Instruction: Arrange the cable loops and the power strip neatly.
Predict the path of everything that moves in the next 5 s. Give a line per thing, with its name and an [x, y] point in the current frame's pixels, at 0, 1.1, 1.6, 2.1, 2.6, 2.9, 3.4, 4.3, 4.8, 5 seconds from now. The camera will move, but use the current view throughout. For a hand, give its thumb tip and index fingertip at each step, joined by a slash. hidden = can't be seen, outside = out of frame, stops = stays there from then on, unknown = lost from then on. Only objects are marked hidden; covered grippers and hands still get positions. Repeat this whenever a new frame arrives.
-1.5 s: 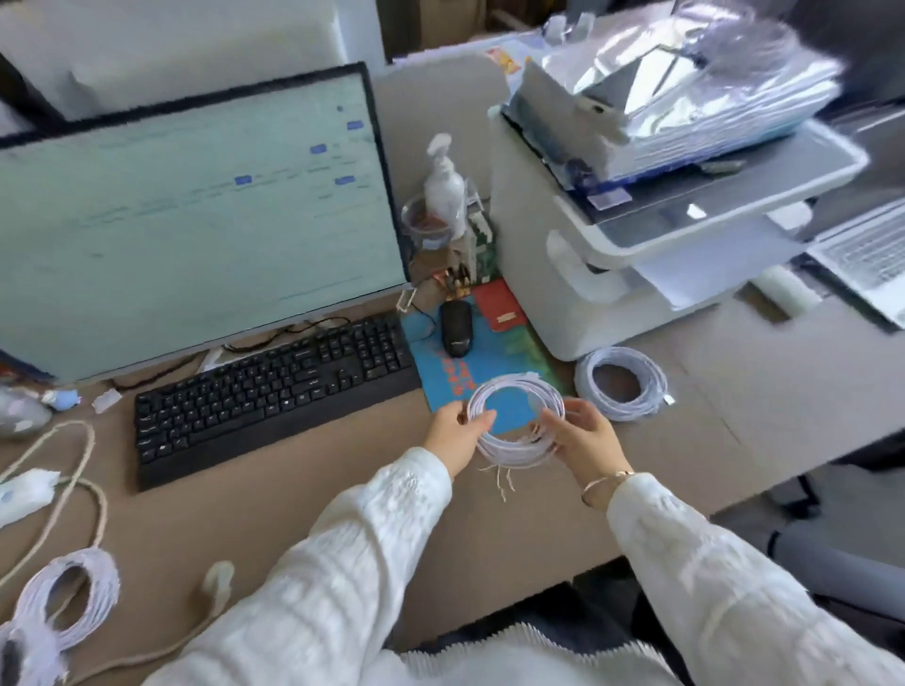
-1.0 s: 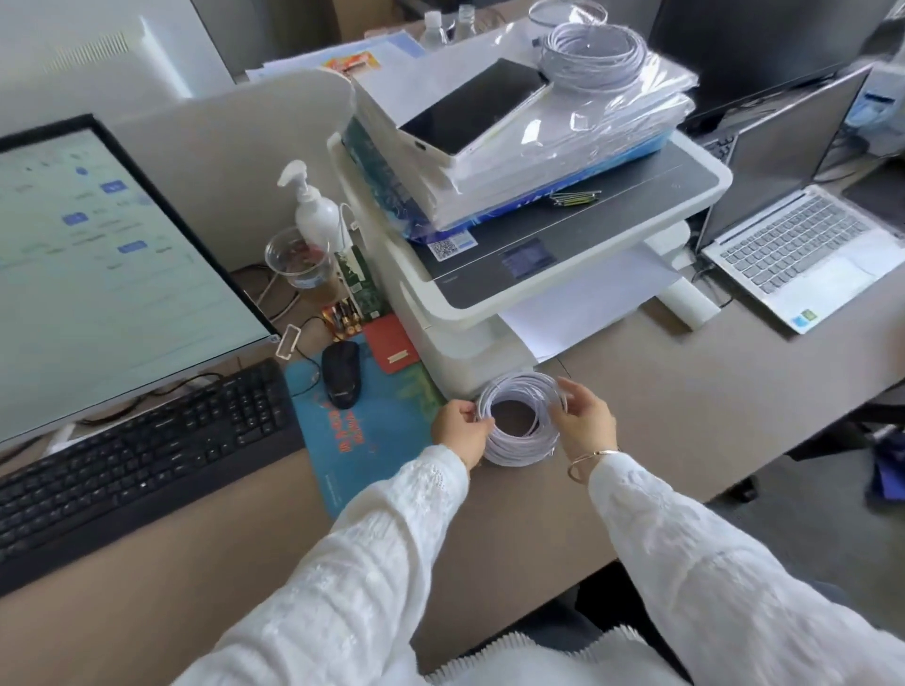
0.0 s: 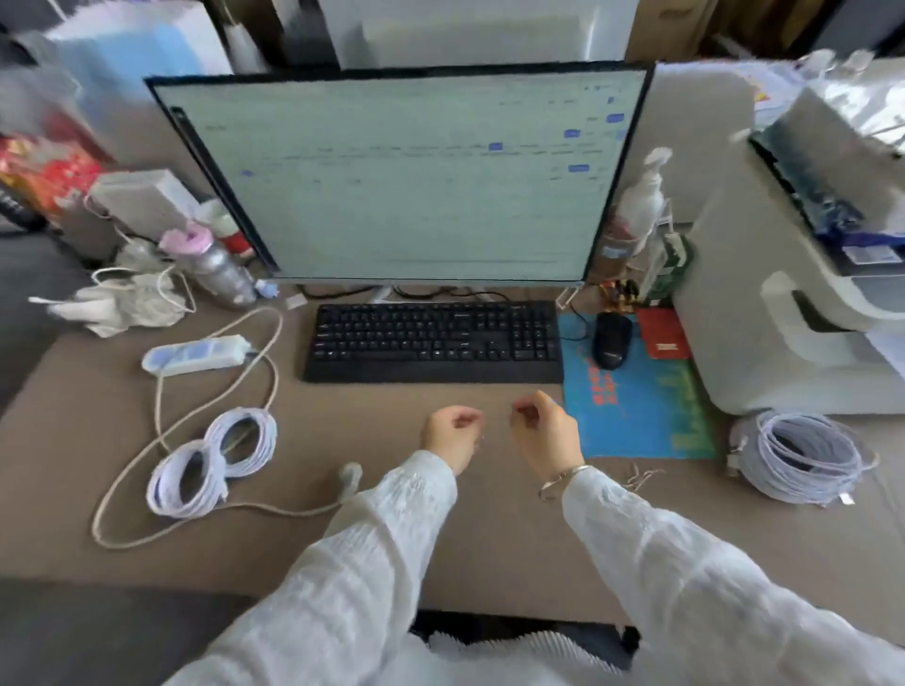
coiled white cable loop: [187, 480] [202, 479] [370, 420] [687, 434] [802, 444] [788, 442] [810, 444] hidden hidden hidden
coiled white cable loop: [240, 441] [240, 441] [240, 441] [240, 441] [240, 441] [240, 441] [240, 441] [231, 444] [242, 444] [263, 428]
left hand: [475, 429]/[484, 421] [185, 479]/[185, 472] [335, 414]/[334, 423] [657, 422]/[646, 438] [786, 443]/[778, 454] [767, 450]/[759, 451] [706, 429]/[693, 420] [226, 438]/[224, 435] [215, 447]/[213, 459] [240, 428]/[241, 436]
right hand: [518, 418]/[513, 413] [216, 488]/[238, 467] [380, 430]/[396, 421] [723, 454]/[718, 430] [857, 454]/[861, 440] [832, 464]/[849, 439] [775, 437]/[787, 426] [282, 418]/[285, 407] [250, 448]/[277, 432] [282, 427]/[301, 413]

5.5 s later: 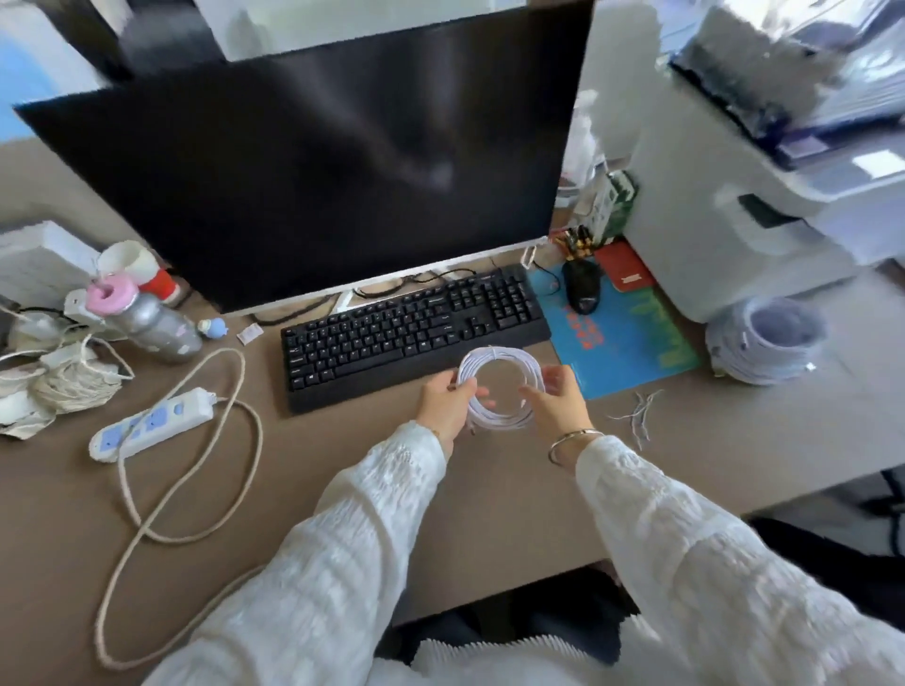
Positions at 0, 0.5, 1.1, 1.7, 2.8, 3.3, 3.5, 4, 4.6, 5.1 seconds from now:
coiled white cable loop: [501, 388] [733, 352] [747, 334] [769, 326] stops
white and blue power strip with cord: [153, 424] [153, 424] [153, 424] [153, 424] [170, 418] [199, 438] [201, 442] [192, 447] [230, 446] [236, 450]
left hand: [470, 382]/[476, 378] [740, 335]/[746, 341] [759, 327]/[755, 316] [604, 333]/[603, 331] [217, 526]/[222, 517] [301, 543]/[319, 527] [264, 510]/[264, 494] [258, 477]/[185, 483] [284, 516]/[275, 506] [293, 503]/[286, 518]
right hand: [520, 388]/[535, 375] [798, 340]/[801, 334] [832, 319]/[824, 300] [683, 343]/[676, 336] [336, 543]/[330, 545] [383, 488]/[395, 476] [410, 478]/[423, 459] [449, 455]/[450, 458] [348, 451]/[353, 429] [272, 473]/[268, 451]

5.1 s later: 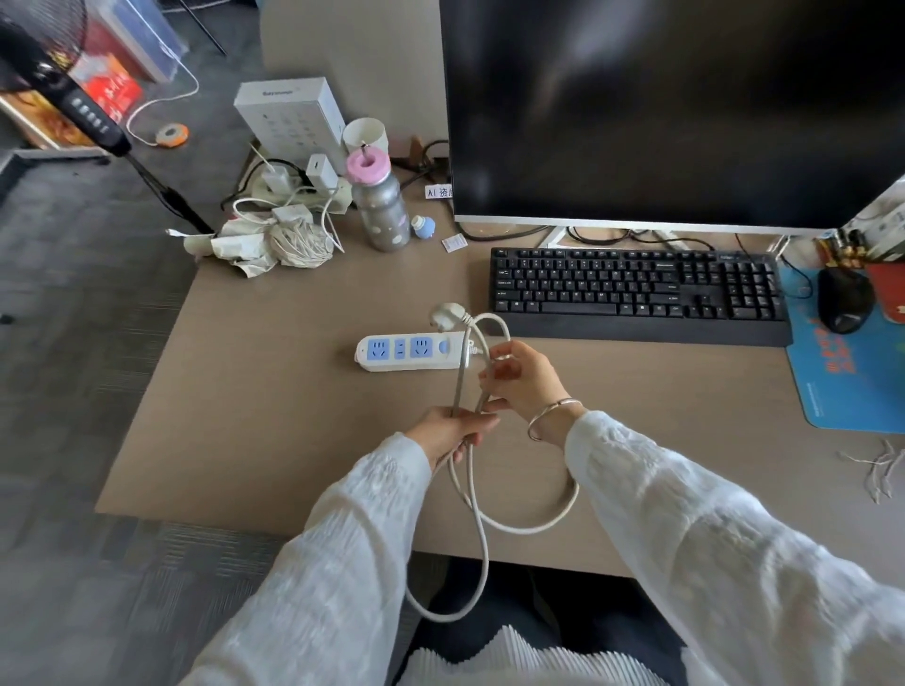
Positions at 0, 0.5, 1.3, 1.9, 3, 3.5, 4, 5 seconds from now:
white and blue power strip with cord: [413, 351] [406, 357] [403, 359] [420, 347] [463, 392] [714, 443] outside outside
left hand: [496, 420]/[486, 431] [414, 388]/[413, 407] [440, 405]/[461, 424] [472, 370]/[443, 304] [494, 417]/[494, 391] [698, 461]/[703, 421] outside outside
right hand: [484, 385]/[487, 363] [553, 424]/[547, 406] [464, 507]/[472, 423] [514, 461]/[513, 391] [601, 451]/[591, 433] [821, 508]/[824, 493] outside outside

